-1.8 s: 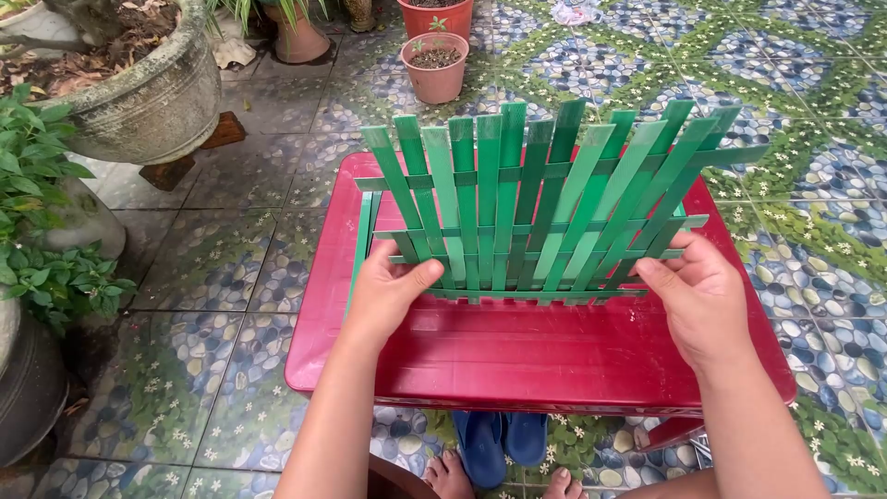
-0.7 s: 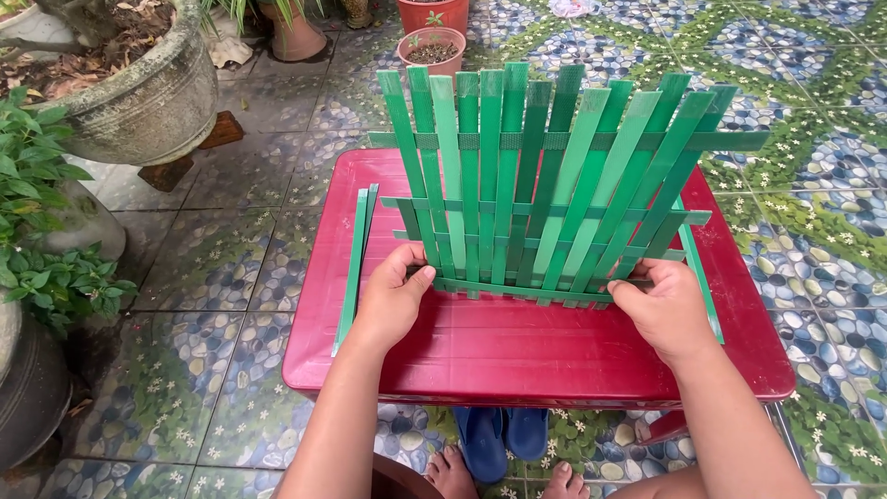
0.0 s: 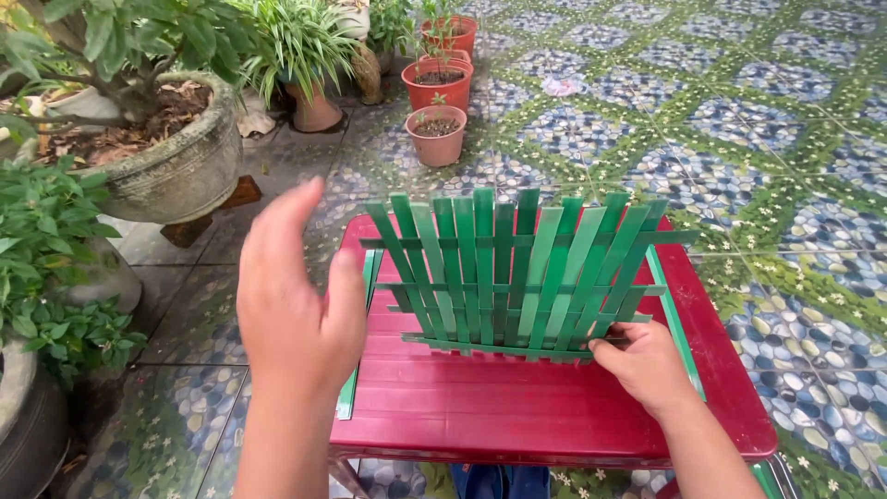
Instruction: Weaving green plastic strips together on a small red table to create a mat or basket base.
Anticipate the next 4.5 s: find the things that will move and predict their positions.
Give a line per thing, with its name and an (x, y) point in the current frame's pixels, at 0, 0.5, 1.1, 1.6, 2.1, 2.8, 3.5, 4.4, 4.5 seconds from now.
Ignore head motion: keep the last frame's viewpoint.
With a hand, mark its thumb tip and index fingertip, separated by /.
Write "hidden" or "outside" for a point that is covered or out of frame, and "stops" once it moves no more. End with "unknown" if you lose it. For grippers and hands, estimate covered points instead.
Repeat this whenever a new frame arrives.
woven green plastic strip mat: (510, 280) (523, 284) (524, 306) (526, 283) (513, 282) (515, 270) (518, 274) stops
left hand: (339, 253)/(318, 190) (544, 235)/(503, 116) (690, 285)/(677, 119) (492, 272)/(484, 225) (418, 347)/(421, 339) (413, 344)/(417, 348) (416, 348)/(420, 350) stops
right hand: (593, 342)/(583, 341) (593, 339)/(580, 333) (595, 340)/(584, 339) (595, 342)/(581, 334) (604, 347)/(588, 332) (611, 350)/(611, 364) (603, 358)/(611, 367) stops

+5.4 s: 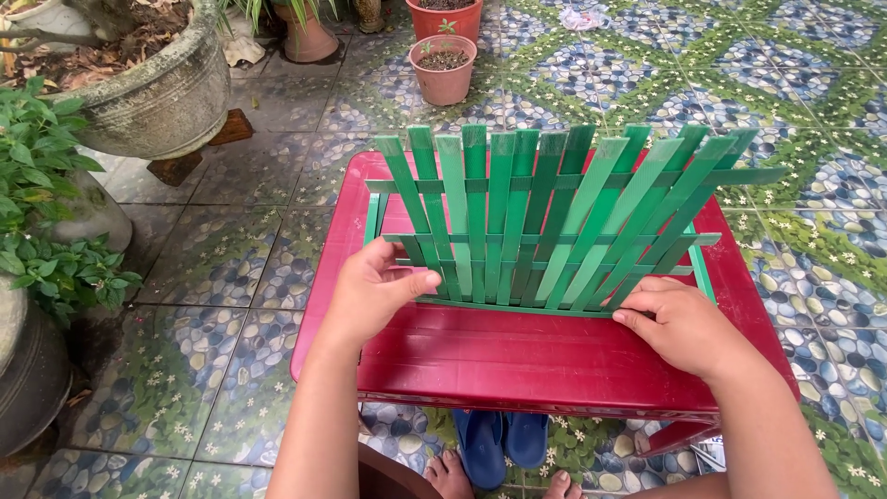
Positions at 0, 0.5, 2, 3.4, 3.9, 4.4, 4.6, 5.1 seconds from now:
left hand: (436, 280)/(415, 261) (420, 259)/(411, 258) (427, 270)/(415, 277) (427, 252)/(422, 245) (421, 225)/(408, 188) (382, 192)/(391, 183) (381, 197)/(393, 196) (400, 226)/(408, 232)
right hand: (620, 313)/(616, 322) (664, 291)/(668, 256) (651, 293)/(659, 295) (663, 278)/(667, 261) (740, 227)/(756, 180) (770, 195)/(764, 183) (729, 219)/(727, 212) (690, 250)/(683, 245)

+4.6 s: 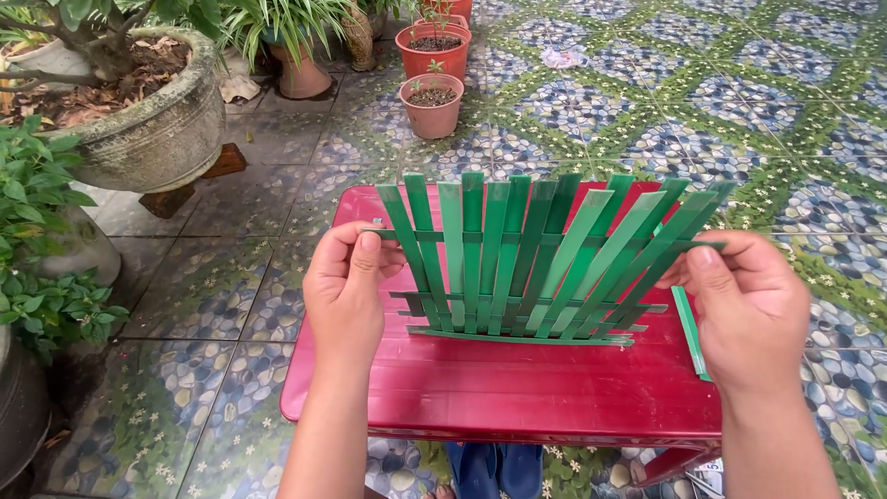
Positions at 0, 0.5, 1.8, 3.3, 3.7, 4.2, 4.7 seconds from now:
woven green plastic strip mat: (527, 263) (523, 257) (529, 254) (530, 256) (527, 252) (549, 269) (514, 295)
left hand: (369, 235)/(381, 233) (388, 260)/(396, 267) (380, 259)/(391, 261) (402, 269)/(402, 279) (420, 280)/(417, 279) (371, 260)/(377, 257) (404, 277)/(403, 273)
right hand: (696, 251)/(694, 244) (665, 279)/(658, 274) (716, 251)/(710, 224) (670, 276)/(662, 275) (618, 313)/(619, 296) (619, 300)/(624, 291) (514, 360)/(528, 348)

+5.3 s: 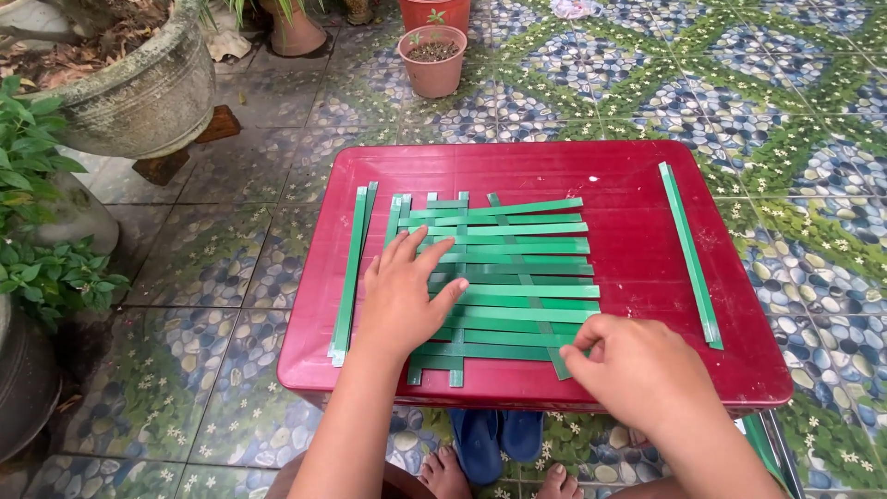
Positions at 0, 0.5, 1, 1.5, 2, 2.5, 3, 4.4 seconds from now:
green plastic edging strip with taped ends: (690, 252) (690, 252) (690, 252) (690, 252) (690, 252) (692, 259) (671, 226) (637, 276)
right hand: (567, 350)/(582, 362) (539, 367)/(535, 364) (543, 364)/(548, 358) (525, 375)/(530, 355) (670, 272)/(693, 261) (681, 297)/(683, 292) (662, 266)/(659, 249) (637, 285)/(624, 298)

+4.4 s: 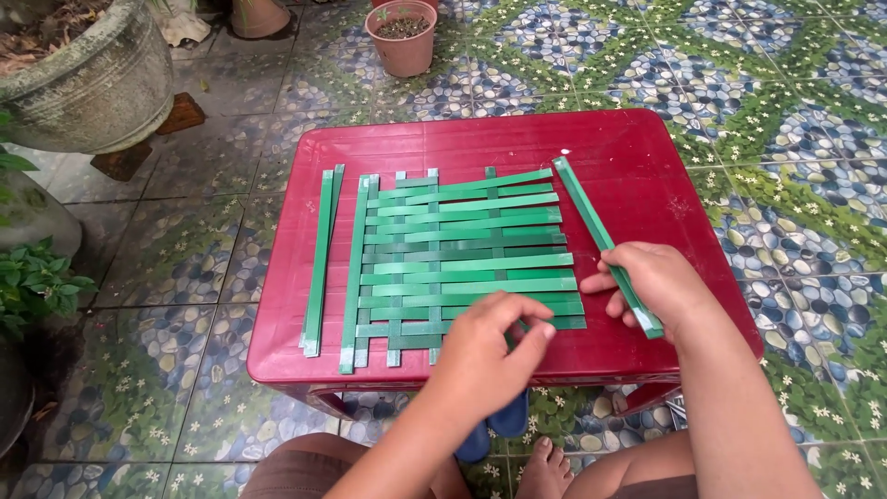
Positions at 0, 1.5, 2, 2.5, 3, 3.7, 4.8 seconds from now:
woven green plastic strip mat: (459, 266) (437, 272) stops
green plastic edging strip with taped ends: (606, 245) (608, 256) (579, 270) (579, 271) (582, 274) (583, 274) (577, 279)
left hand: (546, 328)/(548, 319) (525, 324)/(527, 339) (533, 329)/(531, 348) (533, 323)/(533, 342) (533, 323)/(538, 342) (533, 329)/(543, 337) (531, 315)/(539, 334)
right hand: (608, 255)/(596, 269) (601, 263)/(596, 283) (581, 293)/(569, 299) (580, 295)/(569, 298) (581, 298)/(563, 284) (574, 306)/(571, 266) (572, 307)/(565, 267)

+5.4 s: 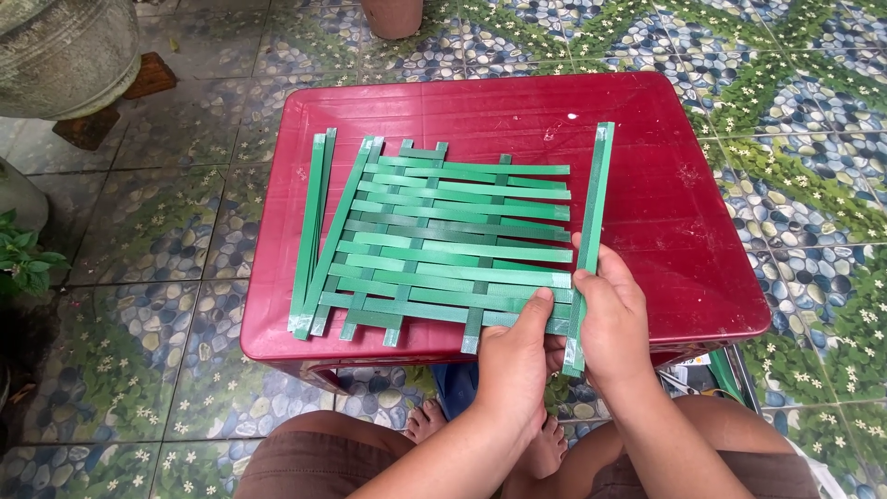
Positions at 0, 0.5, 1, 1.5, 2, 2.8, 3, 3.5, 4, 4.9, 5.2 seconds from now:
woven green plastic strip mat: (449, 244) (450, 241) (448, 242) (452, 241) (451, 238) (451, 238) (451, 239) (451, 240) (459, 232) (539, 214) (539, 204)
green plastic edging strip with taped ends: (589, 249) (591, 243) (587, 248) (584, 250) (591, 245) (591, 247) (592, 247) (591, 244) (590, 244) (589, 293) (567, 277)
left hand: (544, 290)/(556, 301) (543, 282)/(550, 292) (545, 285)/(551, 278) (544, 287)/(551, 278) (542, 288)/(550, 280) (541, 289)/(549, 284) (541, 286)/(551, 289) (542, 286)/(550, 292) (541, 284)/(552, 285) (442, 208)/(499, 272) (409, 209)/(496, 264)
right hand: (582, 275)/(572, 237) (584, 272)/(574, 233) (586, 276)/(568, 240) (583, 277)/(568, 242) (585, 279)/(573, 241) (583, 279)/(571, 242) (584, 280)/(573, 242) (581, 280)/(574, 241) (596, 279)/(583, 245) (675, 209)/(596, 194) (681, 235)/(613, 209)

